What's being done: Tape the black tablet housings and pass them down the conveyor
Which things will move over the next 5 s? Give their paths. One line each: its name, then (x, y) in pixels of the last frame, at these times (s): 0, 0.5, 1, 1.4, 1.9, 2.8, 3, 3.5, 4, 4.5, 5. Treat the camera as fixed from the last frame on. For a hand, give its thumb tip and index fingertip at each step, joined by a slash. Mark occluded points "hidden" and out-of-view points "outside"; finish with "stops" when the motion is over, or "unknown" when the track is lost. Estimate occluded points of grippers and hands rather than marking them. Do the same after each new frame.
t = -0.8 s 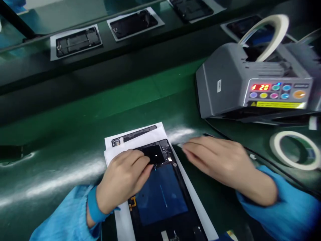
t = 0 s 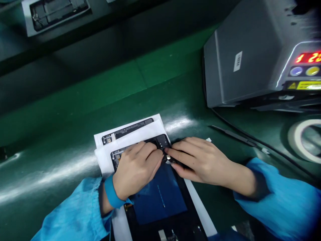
small white tape piece: (169, 161) (170, 165) (171, 168) hidden hidden hidden hidden hidden hidden hidden hidden
left hand: (161, 157)/(161, 156) (162, 158)/(161, 157) (163, 158)/(162, 156) (162, 157)/(161, 158) (162, 157)/(160, 158) (159, 157)/(159, 158) (160, 152)/(162, 151) (165, 153)/(163, 153) (107, 179)/(110, 175) (116, 180)/(118, 169) (112, 174)/(113, 163)
right hand: (173, 162)/(166, 151) (174, 164)/(166, 154) (175, 169)/(169, 158) (170, 151)/(167, 147) (170, 150)/(168, 149) (170, 168)/(163, 155) (227, 172)/(223, 157) outside (245, 164)/(238, 161) (141, 173)/(134, 175) outside

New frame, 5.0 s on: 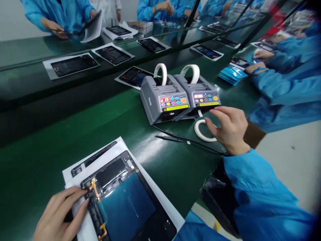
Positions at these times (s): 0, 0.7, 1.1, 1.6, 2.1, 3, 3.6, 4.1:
stack of black tablet housings on white sheets: (125, 204) (125, 204) (125, 204) (125, 204) (125, 204) (125, 204) (125, 204) (134, 228)
white tape strip: (200, 113) (200, 113) (195, 117) (114, 200) (93, 189) (90, 194) hidden hidden
left hand: (85, 205)/(86, 194) (87, 200)/(87, 193) (86, 198)/(87, 193) (90, 206)/(91, 198) (93, 207)/(94, 195) (91, 208)/(94, 199) outside/(65, 225) (85, 237)/outside
right hand: (208, 120)/(210, 112) (205, 123)/(206, 115) (200, 122)/(200, 123) (121, 197)/(115, 198) (99, 186)/(95, 187) (96, 192)/(96, 190) (124, 198)/(115, 192) (142, 197)/(151, 190)

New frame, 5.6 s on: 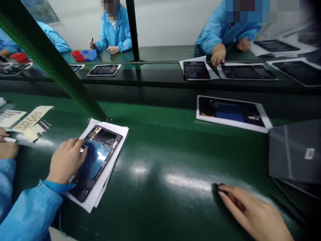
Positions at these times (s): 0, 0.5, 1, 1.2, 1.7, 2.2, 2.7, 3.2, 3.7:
stack of black tablet housings on white sheets: (95, 161) (90, 154) (94, 157) stops
black tablet housing on white sheet: (231, 112) (220, 113) (209, 114) (204, 154) (242, 209) (220, 200) (204, 193) (215, 209) (215, 209)
left hand: (94, 145)/(91, 142) (112, 150)/(115, 145) (109, 175)/(120, 163) (174, 190)/(176, 179) (198, 186)/(187, 185) (167, 159)/(171, 142) (170, 152)/(169, 151) (161, 157)/(160, 160) (155, 165)/(153, 169)

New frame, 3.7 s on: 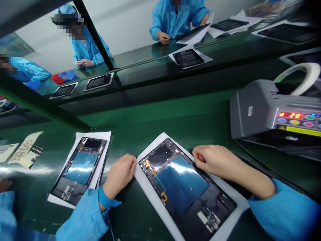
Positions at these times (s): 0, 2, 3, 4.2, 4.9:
left hand: (135, 161)/(135, 165) (168, 153)/(169, 148) (168, 160)/(171, 153) stops

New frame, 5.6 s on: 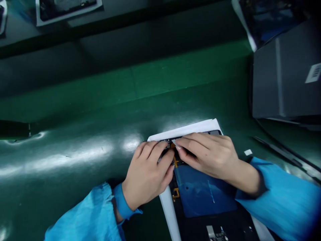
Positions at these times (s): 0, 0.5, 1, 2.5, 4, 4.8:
left hand: (172, 165)/(174, 152) (172, 165)/(174, 152) (171, 165)/(173, 153) (179, 160)/(180, 148) (219, 147)/(214, 143) (217, 149)/(212, 144)
right hand: (180, 145)/(177, 143) (179, 146)/(177, 144) (177, 147)/(176, 144) outside unknown

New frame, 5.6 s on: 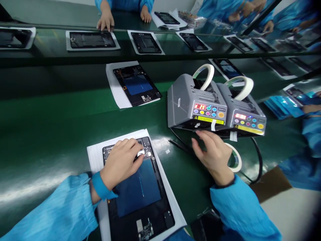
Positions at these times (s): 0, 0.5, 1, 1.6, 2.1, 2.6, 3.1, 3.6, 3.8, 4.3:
small white tape piece: (197, 125) (196, 126) (166, 154) (151, 157) (153, 157) (155, 156) (155, 163) (153, 169) (153, 170) (151, 168)
left hand: (143, 154)/(141, 151) (143, 155)/(141, 152) (143, 157)/(141, 153) (148, 157)/(144, 157) (142, 156)/(141, 159) (150, 158)/(149, 159) (152, 158)/(150, 161) (148, 157)/(145, 160) stops
right hand: (194, 139)/(195, 130) (196, 130)/(198, 129) (172, 154)/(170, 154) (153, 159)/(148, 149) (154, 158)/(149, 149) (156, 159)/(150, 150) (155, 165)/(150, 152) (155, 169)/(151, 156) (156, 169)/(151, 157) (155, 167)/(151, 157)

